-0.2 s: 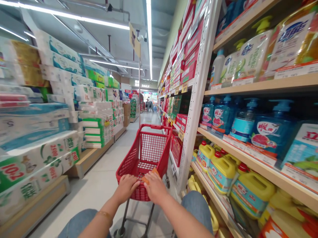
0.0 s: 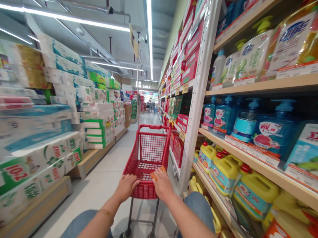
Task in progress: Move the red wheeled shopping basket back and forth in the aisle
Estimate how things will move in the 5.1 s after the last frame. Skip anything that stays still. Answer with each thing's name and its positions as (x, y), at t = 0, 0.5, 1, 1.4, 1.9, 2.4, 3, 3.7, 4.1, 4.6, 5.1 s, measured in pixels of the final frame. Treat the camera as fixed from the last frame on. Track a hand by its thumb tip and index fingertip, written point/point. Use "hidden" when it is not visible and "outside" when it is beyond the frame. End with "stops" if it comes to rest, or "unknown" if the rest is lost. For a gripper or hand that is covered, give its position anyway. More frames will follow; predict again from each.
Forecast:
red wheeled shopping basket with flag: (148, 161) (147, 160) (146, 161) (145, 161) (142, 161) (136, 163) (134, 167) (136, 171) (136, 173) (140, 173) (139, 171)
small orange sponge: (158, 173) (164, 174) (164, 174) (162, 178) (161, 179) (160, 174) (160, 170) (158, 168) (145, 165) (142, 164) (140, 162)
left hand: (139, 180)/(135, 184) (143, 182)/(140, 185) (149, 185)/(145, 186) (155, 187)/(152, 184) (153, 179)/(151, 176) (148, 172)/(146, 172) (145, 171)/(143, 172) (135, 167)/(131, 169) (137, 167)/(135, 169) (135, 166)/(136, 166) (119, 163)/(112, 163)
right hand: (153, 179)/(152, 171) (160, 180)/(160, 170) (161, 179)/(161, 171) (160, 182)/(159, 174) (157, 184)/(158, 174) (156, 180)/(158, 170) (156, 174)/(158, 166) (155, 172)/(155, 163) (142, 170)/(142, 161) (140, 168)/(139, 160) (137, 165)/(138, 158)

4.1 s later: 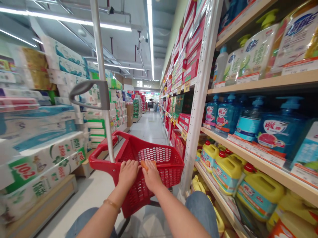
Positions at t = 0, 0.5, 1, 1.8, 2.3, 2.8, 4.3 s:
red wheeled shopping basket with flag: (139, 172) (142, 172) (142, 170) (144, 166) (142, 162) (142, 158) (143, 163)
small orange sponge: (148, 165) (145, 163) (143, 161) (143, 161) (147, 160) (145, 158) (149, 154)
left hand: (140, 166)/(138, 168) (138, 166)/(139, 165) (122, 163)/(115, 162) (126, 165)/(117, 166) (136, 166)/(133, 164) (136, 165)/(137, 156) (139, 163)/(134, 156)
right hand: (144, 169)/(145, 161) (142, 167)/(142, 159) (140, 165)/(141, 157) (141, 166)/(140, 156) (144, 166)/(147, 156) (140, 164)/(141, 153) (142, 159)/(148, 147)

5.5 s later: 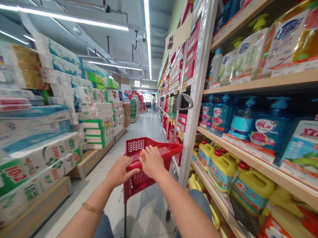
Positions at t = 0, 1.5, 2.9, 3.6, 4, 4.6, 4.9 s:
red wheeled shopping basket with flag: (145, 164) (137, 172) (143, 173) (146, 170) (145, 169) stops
small orange sponge: (146, 153) (157, 159) (150, 167) (157, 160) (148, 165) (149, 163) (143, 170)
left hand: (138, 169)/(132, 168) (147, 168)/(145, 164) (134, 174)/(127, 181) (120, 179)/(116, 185) (122, 179)/(117, 188) (124, 184)/(122, 190) (128, 189)/(127, 192)
right hand: (141, 157)/(143, 149) (152, 161)/(155, 159) (145, 172)/(147, 163) (153, 162)/(155, 156) (144, 168)/(145, 161) (145, 167)/(146, 161) (140, 174)/(140, 168)

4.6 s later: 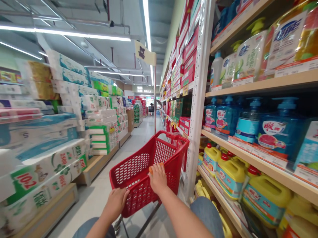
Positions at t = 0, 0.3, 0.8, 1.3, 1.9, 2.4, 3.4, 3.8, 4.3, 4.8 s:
red wheeled shopping basket with flag: (149, 173) (149, 173) (150, 170) (152, 166) (148, 164) (147, 167) (145, 168) (141, 170) (137, 172) (135, 174)
small orange sponge: (154, 169) (148, 175) (150, 180) (157, 181) (159, 179) (164, 179) (166, 181) (168, 183) (164, 184) (169, 179)
left hand: (129, 190)/(128, 196) (133, 195)/(132, 199) (141, 193)/(138, 197) (144, 187)/(141, 190) (142, 185)/(138, 189) (148, 191)/(142, 196) (153, 190)/(148, 185) (150, 180)/(147, 180) (147, 181)/(143, 180) (145, 178)/(140, 179)
right hand: (150, 173)/(150, 167) (145, 180)/(144, 173) (147, 185)/(146, 179) (153, 187)/(152, 182) (154, 184)/(153, 180) (161, 181)/(160, 180) (164, 182)/(164, 182) (167, 184)/(165, 183) (161, 188)/(161, 181) (167, 181)/(167, 178)

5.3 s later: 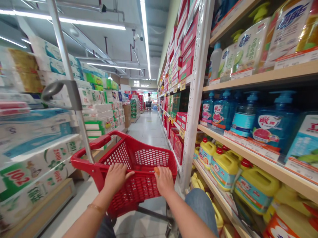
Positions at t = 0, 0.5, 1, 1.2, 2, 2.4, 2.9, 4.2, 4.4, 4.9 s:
red wheeled shopping basket with flag: (129, 173) (130, 173) (132, 174) (134, 176) (138, 173) (142, 172) (144, 167) (145, 161) (143, 159) (138, 159)
small orange sponge: (159, 171) (159, 170) (149, 166) (155, 166) (148, 163) (144, 162) hidden (147, 162) (138, 165) (142, 163)
left hand: (134, 171)/(126, 171) (125, 167)/(118, 170) (133, 169)/(127, 171) (131, 169)/(125, 172) (118, 168)/(108, 169) (120, 168)/(113, 169) (129, 165)/(123, 168) (139, 169)/(139, 159) (139, 168)/(142, 159) (142, 170)/(143, 159)
right hand: (157, 173)/(157, 167) (157, 172)/(157, 166) (147, 169)/(147, 164) (154, 168)/(154, 162) (145, 166)/(146, 160) (143, 164)/(141, 159) unknown

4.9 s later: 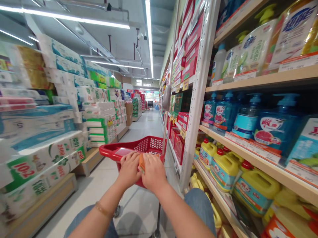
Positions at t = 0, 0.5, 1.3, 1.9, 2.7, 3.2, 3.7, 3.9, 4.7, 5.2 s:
red wheeled shopping basket with flag: (139, 157) (139, 161) (144, 162) (147, 163) (144, 162) (139, 164) (138, 167) (133, 169) (133, 173) (138, 171)
small orange sponge: (143, 161) (143, 158) (153, 149) (155, 149) (149, 155) (152, 157) (157, 157) (160, 156) (156, 160) (150, 163)
left hand: (143, 168)/(144, 158) (135, 164)/(126, 150) (137, 164)/(130, 163) (139, 164)/(133, 165) (147, 165)/(145, 161) (148, 165)/(147, 159) (148, 164)/(146, 159) (149, 165)/(146, 162) (136, 168)/(131, 174) (130, 171)/(126, 178)
right hand: (142, 168)/(143, 155) (142, 165)/(144, 150) (148, 151)/(150, 145) (152, 152)/(153, 145) (147, 158)/(146, 153) (150, 159)/(151, 154) (154, 160)/(155, 156) (157, 158)/(158, 155) (155, 163)/(155, 154) (148, 169)/(149, 158)

